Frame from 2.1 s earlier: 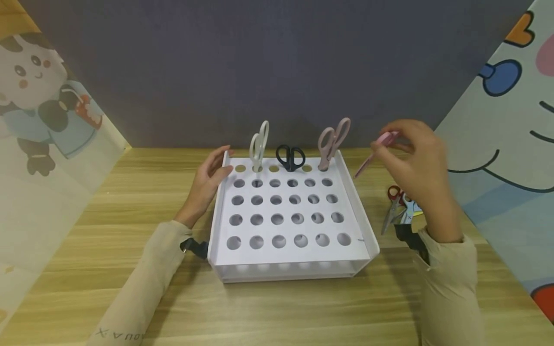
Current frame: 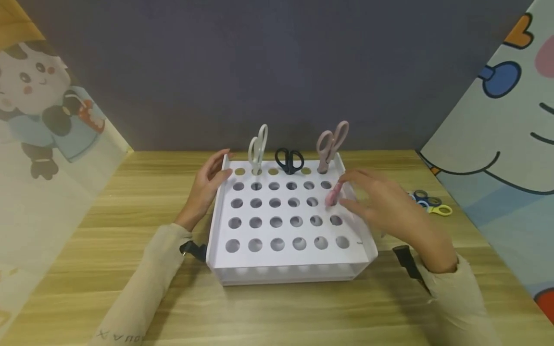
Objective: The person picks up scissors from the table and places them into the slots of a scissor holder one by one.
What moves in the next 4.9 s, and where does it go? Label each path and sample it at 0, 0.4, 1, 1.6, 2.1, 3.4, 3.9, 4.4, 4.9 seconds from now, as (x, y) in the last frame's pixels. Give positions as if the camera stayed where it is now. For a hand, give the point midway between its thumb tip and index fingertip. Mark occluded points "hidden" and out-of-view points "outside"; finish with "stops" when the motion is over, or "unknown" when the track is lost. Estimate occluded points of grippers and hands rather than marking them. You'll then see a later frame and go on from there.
light blue scissors: (422, 205) (422, 205) (422, 205) (422, 205) (405, 216) (404, 208) (399, 199) (395, 184) (386, 169)
right hand: (343, 194) (373, 170) (392, 168) (414, 187) (416, 198) (412, 192) (410, 178) (410, 163) (406, 152)

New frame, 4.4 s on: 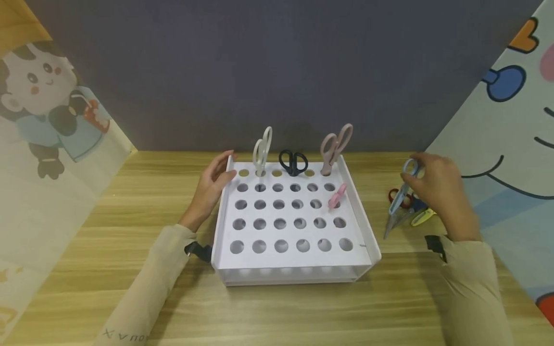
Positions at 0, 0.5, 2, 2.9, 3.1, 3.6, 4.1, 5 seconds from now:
light blue scissors: (403, 189) (396, 173) (316, 178) (302, 187) (295, 197) stops
right hand: (414, 165) (410, 156) (318, 168) (299, 182) (294, 199) (304, 196) (337, 183) (384, 167)

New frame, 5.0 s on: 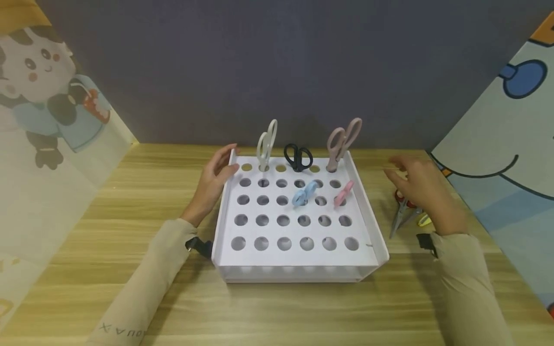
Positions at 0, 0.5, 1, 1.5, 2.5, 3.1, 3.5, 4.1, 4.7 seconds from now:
red-handled scissors: (402, 207) (402, 207) (398, 205) (398, 205) (395, 202) (395, 191) (392, 184) hidden (411, 146)
right hand: (393, 165) (402, 183) (401, 194) (401, 191) (397, 190) (394, 176) (392, 169) (396, 155) (414, 134)

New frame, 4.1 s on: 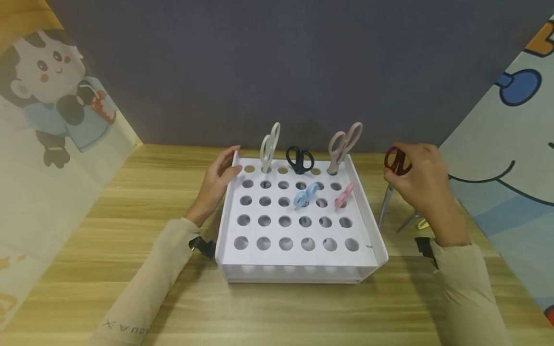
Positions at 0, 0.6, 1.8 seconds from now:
red-handled scissors: (393, 179) (400, 159) hidden
right hand: (396, 159) (413, 139) unknown

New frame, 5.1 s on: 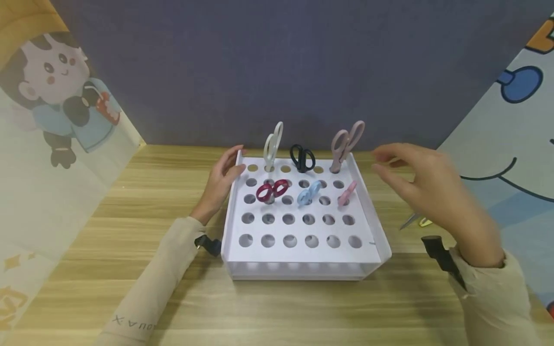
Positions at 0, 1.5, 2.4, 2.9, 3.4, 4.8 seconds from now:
dark blue scissors: (412, 220) (421, 210) (424, 215) (427, 213) (426, 202) (413, 177)
right hand: (379, 164) (434, 196) (435, 199) (439, 197) (438, 183) (432, 152)

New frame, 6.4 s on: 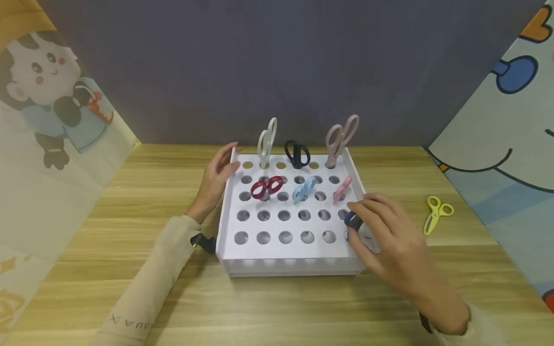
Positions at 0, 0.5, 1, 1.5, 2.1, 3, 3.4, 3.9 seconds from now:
yellow scissors: (435, 213) (435, 213) (435, 213) (435, 213) (434, 220) (435, 225) (429, 218) (419, 206)
right hand: (354, 218) (351, 222) (397, 187) (437, 195) (438, 215) (434, 203) (435, 195) (422, 194)

